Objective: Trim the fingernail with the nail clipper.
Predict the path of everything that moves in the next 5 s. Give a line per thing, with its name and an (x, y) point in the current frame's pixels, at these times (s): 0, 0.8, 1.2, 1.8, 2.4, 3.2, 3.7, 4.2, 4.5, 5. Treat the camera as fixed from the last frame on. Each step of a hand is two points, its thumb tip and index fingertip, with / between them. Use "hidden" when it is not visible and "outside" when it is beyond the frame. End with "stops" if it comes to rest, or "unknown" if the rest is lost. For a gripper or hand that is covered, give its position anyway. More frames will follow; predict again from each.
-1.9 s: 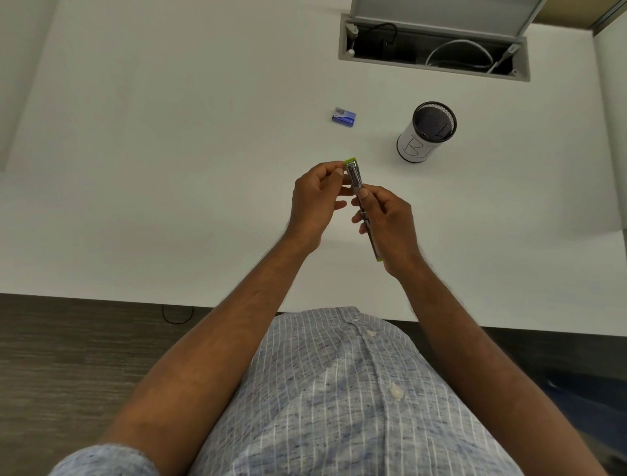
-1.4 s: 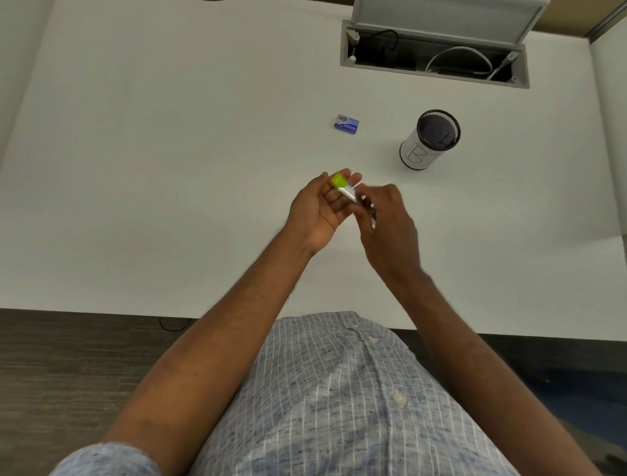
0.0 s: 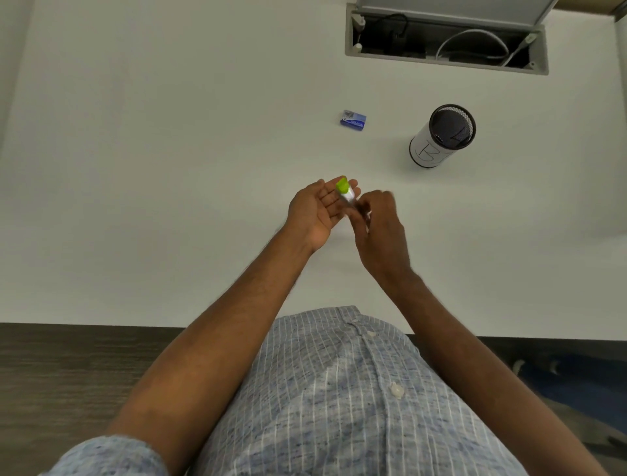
small metal stapler with green ends: (356, 204) (363, 223) (349, 222) (337, 227) (317, 234) (323, 232) (334, 224) stops
left hand: (322, 185)/(345, 182) (350, 190)/(362, 189) (346, 186)/(363, 194) (333, 189)/(347, 197) (315, 199)/(329, 207) (321, 198)/(336, 206) (336, 188)/(350, 198) (337, 188)/(347, 198) stops
right hand: (351, 209)/(360, 207) (371, 200)/(351, 208) (355, 203)/(362, 193) (337, 227)/(342, 217) (361, 222)/(359, 218) (351, 215)/(351, 213) (351, 185)/(351, 185) (352, 184)/(350, 187) (353, 181)/(352, 184) (358, 185)/(356, 188)

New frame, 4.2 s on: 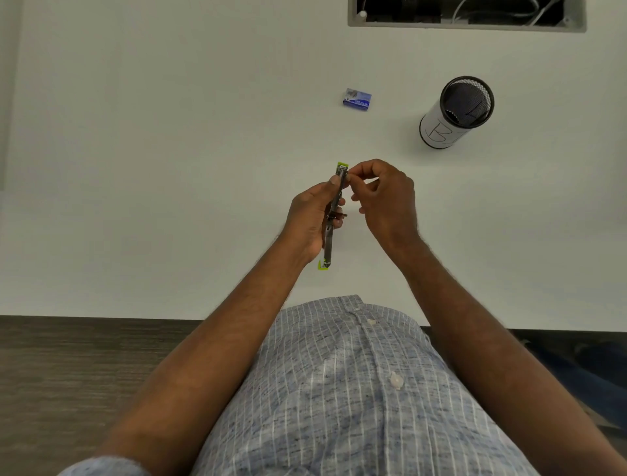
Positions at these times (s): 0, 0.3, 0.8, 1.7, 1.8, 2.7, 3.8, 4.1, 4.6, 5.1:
left hand: (337, 177)/(349, 188) (337, 177)/(344, 189) (339, 178)/(345, 190) (339, 176)/(344, 188) (339, 177)/(343, 189) (337, 179)/(349, 190) (320, 186)/(333, 198) (320, 186)/(333, 198) (323, 186)/(334, 197) (332, 182)/(342, 194)
right hand: (352, 173)/(350, 176) (353, 170)/(353, 173) (359, 174)/(358, 176) (358, 171)/(361, 175) (358, 171)/(362, 175) (347, 179)/(354, 181) (369, 201)/(369, 189) (356, 194)/(355, 188) (360, 186)/(357, 189) (346, 181)/(347, 183)

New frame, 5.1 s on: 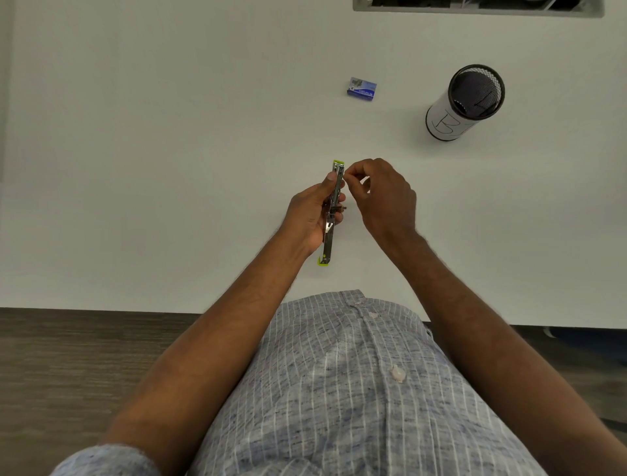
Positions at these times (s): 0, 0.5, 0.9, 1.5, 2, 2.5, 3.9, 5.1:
small metal stapler with green ends: (331, 213) (331, 212) (329, 211) (331, 209) (333, 210) (334, 210) (347, 193) (324, 220)
left hand: (335, 175)/(345, 188) (338, 176)/(344, 189) (337, 178)/(343, 190) (339, 177)/(345, 188) (340, 177)/(347, 188) (339, 176)/(349, 188) (351, 195)/(351, 185) (326, 196)/(334, 197)
right hand: (350, 174)/(351, 177) (349, 172)/(351, 173) (349, 170)/(354, 172) (350, 170)/(352, 172) (356, 163)/(358, 167) (361, 160)/(361, 164) (363, 179)/(355, 176) (370, 193)/(366, 195)

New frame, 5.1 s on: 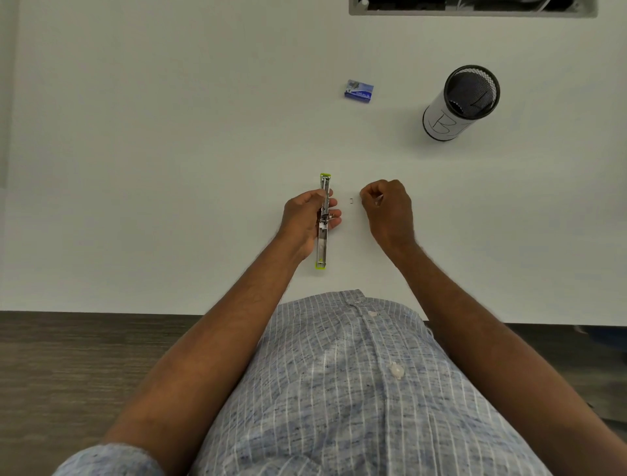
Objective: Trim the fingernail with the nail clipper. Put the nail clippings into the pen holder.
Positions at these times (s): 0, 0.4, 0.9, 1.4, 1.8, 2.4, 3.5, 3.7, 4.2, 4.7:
small metal stapler with green ends: (323, 221) (327, 221) (332, 214) (329, 209) (327, 230) stops
tiny loose staples: (352, 200) (352, 200) (352, 200) (352, 200) (352, 200) (352, 201) (363, 193) hidden hidden hidden
left hand: (324, 197)/(333, 198) (324, 195)/(335, 196) (320, 192)/(329, 188) (309, 198)/(311, 177) (310, 201)/(312, 174) (311, 201)/(312, 174) (309, 199)/(313, 176) (312, 180)/(318, 165) (453, 129)/(433, 76) (471, 125)/(457, 71)
right hand: (368, 193)/(364, 196) (361, 198)/(352, 191) (339, 210)/(330, 204) (337, 202)/(329, 191) (374, 206)/(370, 198) (356, 199)/(356, 197) (371, 193)/(367, 194) (394, 178)/(391, 176) (496, 88)/(489, 91) (496, 93)/(484, 85)

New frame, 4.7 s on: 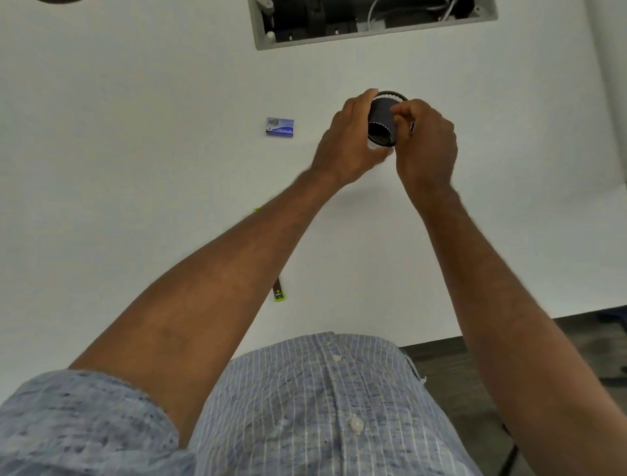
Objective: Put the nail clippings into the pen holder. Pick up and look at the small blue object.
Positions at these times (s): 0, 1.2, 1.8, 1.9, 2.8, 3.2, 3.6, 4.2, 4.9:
small blue staple box: (279, 127) (279, 127) (277, 127) (277, 128) (293, 190) (290, 198) (286, 222) (292, 238) (288, 221)
left hand: (393, 150)/(369, 97) (243, 182)/(232, 156) (243, 182)/(232, 156) (244, 182)/(233, 156) (273, 180)/(289, 166) (269, 182)/(291, 170) (276, 188)/(300, 187) (286, 201)/(302, 201) (275, 197)/(294, 196)
right hand: (407, 117)/(395, 110) (297, 170)/(306, 141) (283, 140)/(287, 122) (284, 140)/(287, 125) (290, 214)/(293, 181) (295, 220)/(294, 191) (293, 231)/(290, 199) (292, 219)/(288, 211) (314, 231)/(316, 229)

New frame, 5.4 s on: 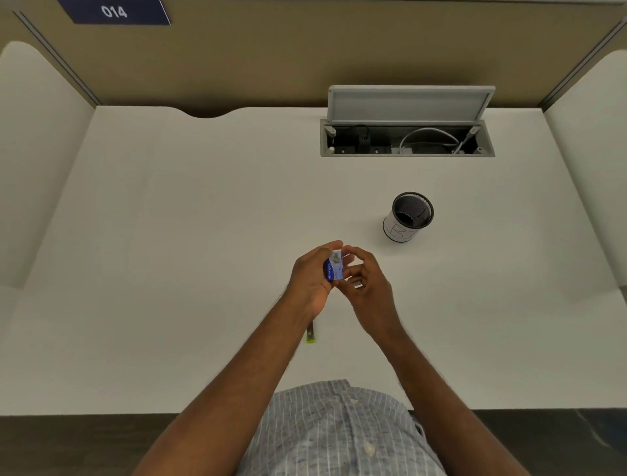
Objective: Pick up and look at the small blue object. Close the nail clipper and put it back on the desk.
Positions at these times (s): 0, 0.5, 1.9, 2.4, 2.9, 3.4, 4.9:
small metal stapler with green ends: (311, 330) (311, 330) (311, 330) (311, 330) (312, 302) (319, 288) (325, 289)
small blue staple box: (334, 266) (324, 257) (335, 202) stops
strip of metal staples: hidden hidden (354, 239) hidden hidden hidden (336, 274)
left hand: (333, 250)/(341, 248) (322, 238)/(329, 238) (284, 239)/(283, 220) (286, 279)/(285, 258) (289, 300)/(288, 278) (309, 276)/(324, 282) (318, 277)/(335, 287)
right hand: (334, 279)/(345, 253) (318, 269)/(325, 243) (355, 244)/(353, 234) (332, 295)/(325, 291) (313, 297)/(308, 292) (319, 284)/(314, 279) (345, 277)/(340, 262)

